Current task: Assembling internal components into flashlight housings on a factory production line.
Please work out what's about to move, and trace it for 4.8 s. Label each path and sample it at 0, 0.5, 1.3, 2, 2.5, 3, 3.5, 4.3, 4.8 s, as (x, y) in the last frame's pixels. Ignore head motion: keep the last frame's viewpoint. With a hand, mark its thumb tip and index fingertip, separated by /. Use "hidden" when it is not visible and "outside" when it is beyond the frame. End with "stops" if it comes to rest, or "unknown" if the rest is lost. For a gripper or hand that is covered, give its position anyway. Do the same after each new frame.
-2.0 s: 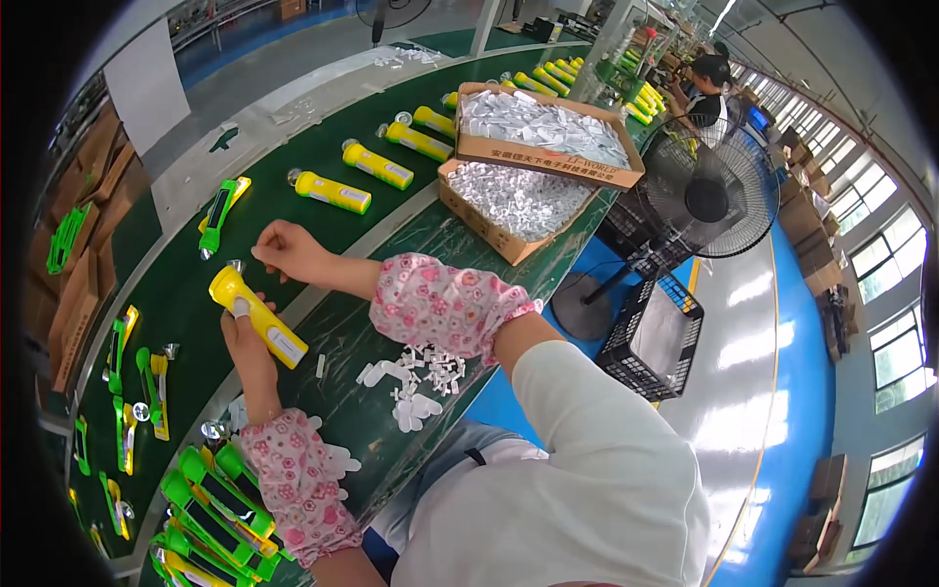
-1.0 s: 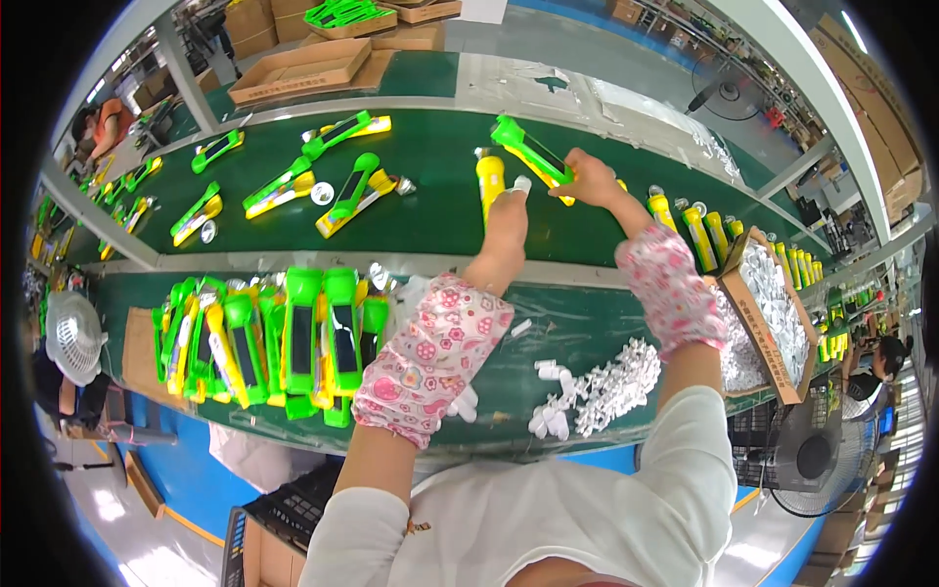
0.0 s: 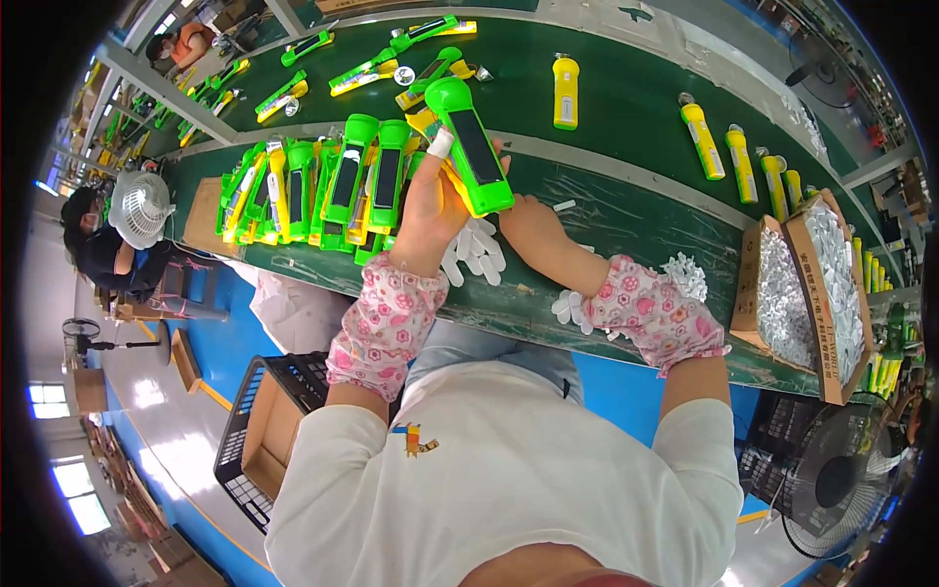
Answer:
yellow and green flashlight: (467, 147) (502, 166) (519, 165) (512, 164) (528, 161) (580, 172) (567, 180) (517, 180) (540, 205)
left hand: (440, 135)/(468, 125) (474, 160)/(507, 144) (513, 161)/(526, 148) (522, 180)/(521, 148) (505, 160)/(525, 156) (524, 149)/(546, 148) (506, 137)/(522, 132) (482, 160)/(512, 170) (503, 186)/(525, 185)
right hand: (514, 225)/(513, 220) (555, 163)/(554, 148) (564, 207)/(575, 171) (557, 209)/(553, 184) (545, 228)/(559, 178) (552, 225)/(578, 178) (537, 243)/(538, 200) (614, 255)/(621, 249) (608, 240)/(613, 234)

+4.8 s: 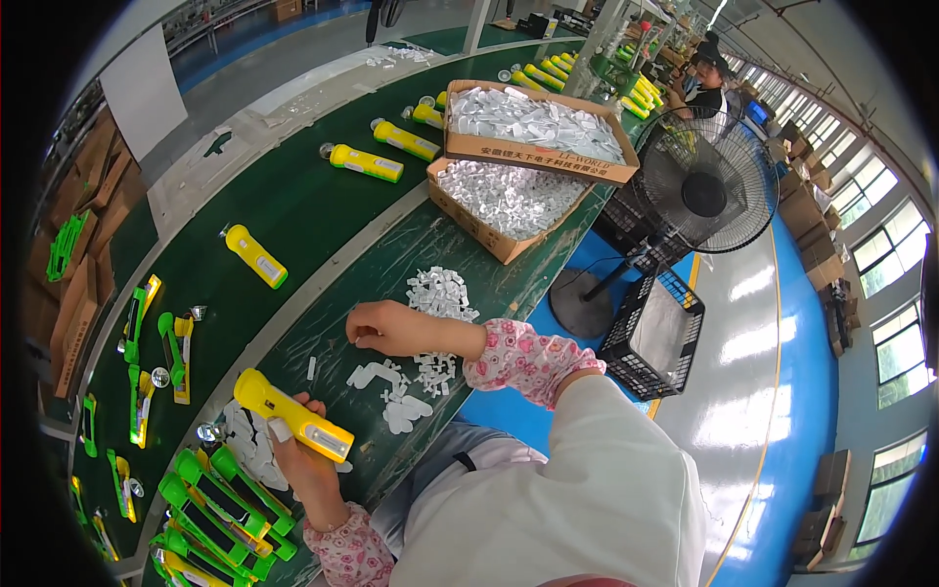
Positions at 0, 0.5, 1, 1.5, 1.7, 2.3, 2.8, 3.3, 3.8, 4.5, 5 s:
yellow and green flashlight: (292, 415) (314, 418) (303, 425) (291, 437) (293, 438) (274, 421) (311, 213) (295, 238) stops
yellow and green flashlight: (176, 355) (176, 355) (176, 355) (176, 355) (176, 355) (176, 355) (190, 326) (240, 307) (226, 422) (242, 419) (235, 426)
white oval plastic cover: hidden hidden hidden hidden hidden hidden hidden hidden hidden (264, 371) (247, 415)
left hand: (268, 420)/(279, 393) (294, 424)/(285, 395) (304, 423)/(289, 397) (317, 415)/(290, 390) (324, 416)/(291, 393) (278, 381)/(282, 363) (209, 335)/(184, 338) (260, 319)/(233, 320) (221, 414)/(231, 396) (216, 421)/(230, 380) (238, 423)/(223, 388)
right hand: (360, 348)/(357, 342) (313, 411)/(308, 404) (316, 408)/(309, 400) (317, 399)/(304, 389) (315, 402)/(292, 365) (332, 426)/(293, 365) (325, 221)/(328, 200) (258, 287)/(253, 307) (327, 442)/(315, 434) (274, 374)/(258, 360) (257, 414)/(235, 409)

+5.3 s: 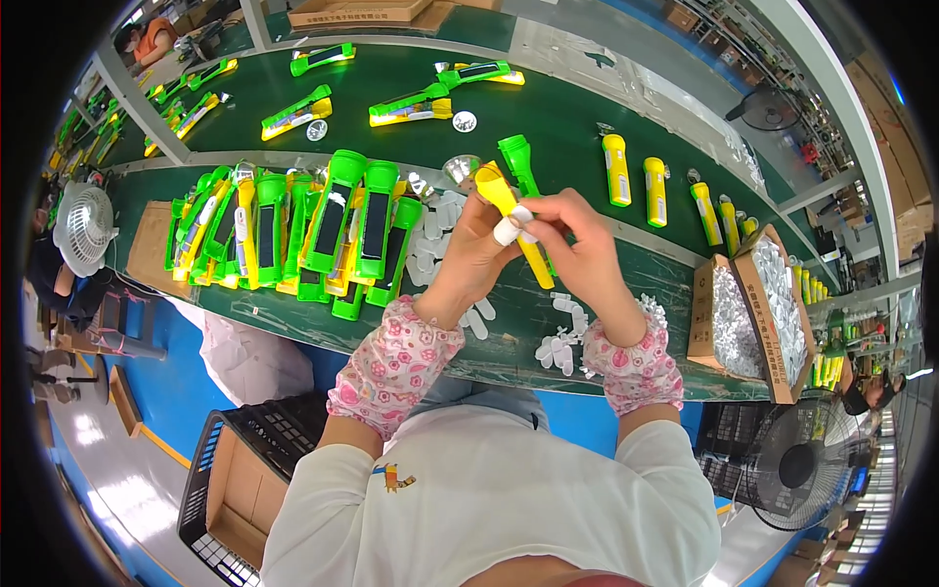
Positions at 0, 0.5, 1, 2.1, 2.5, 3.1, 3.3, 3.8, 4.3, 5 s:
yellow and green flashlight: (522, 214) (510, 212) (504, 217) (492, 216) (498, 217) (519, 234) (513, 231) (518, 241) (471, 238) (519, 275)
left hand: (517, 221)/(510, 188) (489, 196)/(499, 188) (488, 195)/(497, 188) (496, 196)/(505, 197) (496, 200)/(502, 200) (511, 215)/(515, 207) (501, 213)/(516, 205) (486, 207)/(502, 200) (453, 220)/(483, 230) (518, 244)/(531, 243)
right hand: (533, 227)/(527, 206) (538, 238)/(541, 207) (546, 236)/(539, 213) (544, 220)/(533, 204) (543, 221)/(536, 207) (545, 261)/(549, 230) (533, 265)/(540, 226) (534, 298)/(528, 258) (600, 294)/(598, 282) (617, 286)/(618, 280)

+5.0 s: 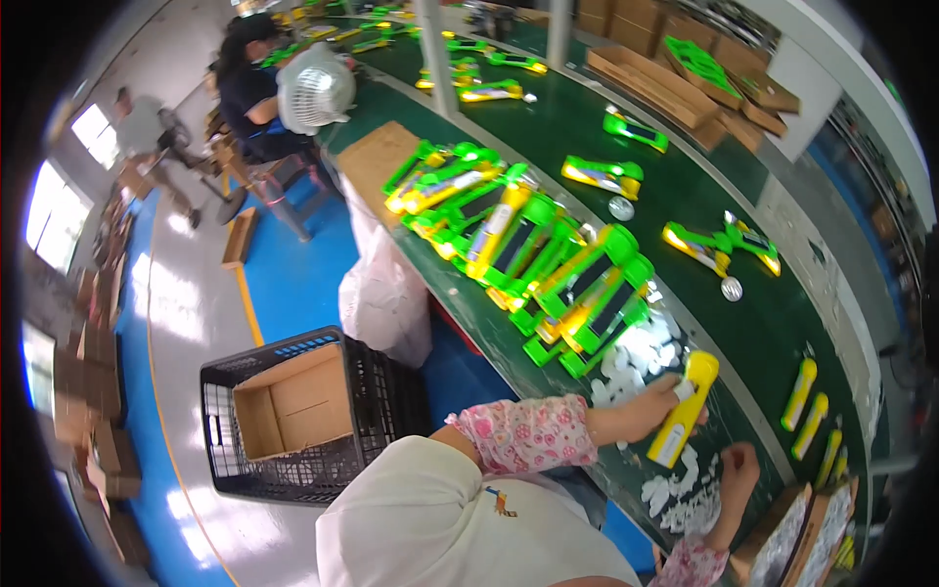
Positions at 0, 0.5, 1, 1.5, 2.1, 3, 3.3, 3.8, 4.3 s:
yellow and green flashlight: (682, 408) (697, 415) (690, 416) (752, 337) (784, 358) stops
yellow and green flashlight: (698, 247) (698, 247) (698, 247) (706, 247) (737, 307) (651, 372) (659, 376) (656, 384) (689, 435)
white oval plastic cover: hidden hidden hidden hidden hidden hidden hidden (721, 389) (690, 426)
left hand: (689, 379)/(695, 383) (689, 414)/(698, 383) (690, 404)/(695, 386) (715, 294)/(714, 265) (716, 313)/(709, 276) (641, 364)/(651, 370) (652, 352)/(667, 374) (643, 345)/(676, 368) (676, 404)/(691, 394)
right hand: (726, 452)/(730, 447) (704, 412)/(711, 405) (698, 399)/(723, 390) (736, 354)/(752, 341) (747, 306)/(723, 309) (636, 387)/(644, 378) (634, 375)/(639, 353) (733, 390)/(729, 380) (689, 432)/(713, 406)

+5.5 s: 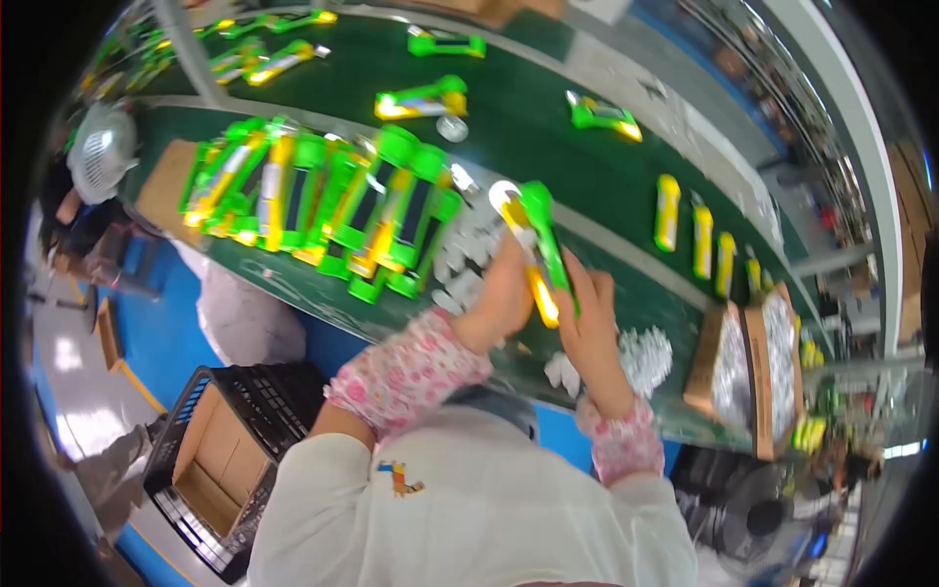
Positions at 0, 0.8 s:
yellow and green flashlight: (538, 254) (555, 268)
left hand: (525, 237)/(541, 231) (562, 243)/(557, 228)

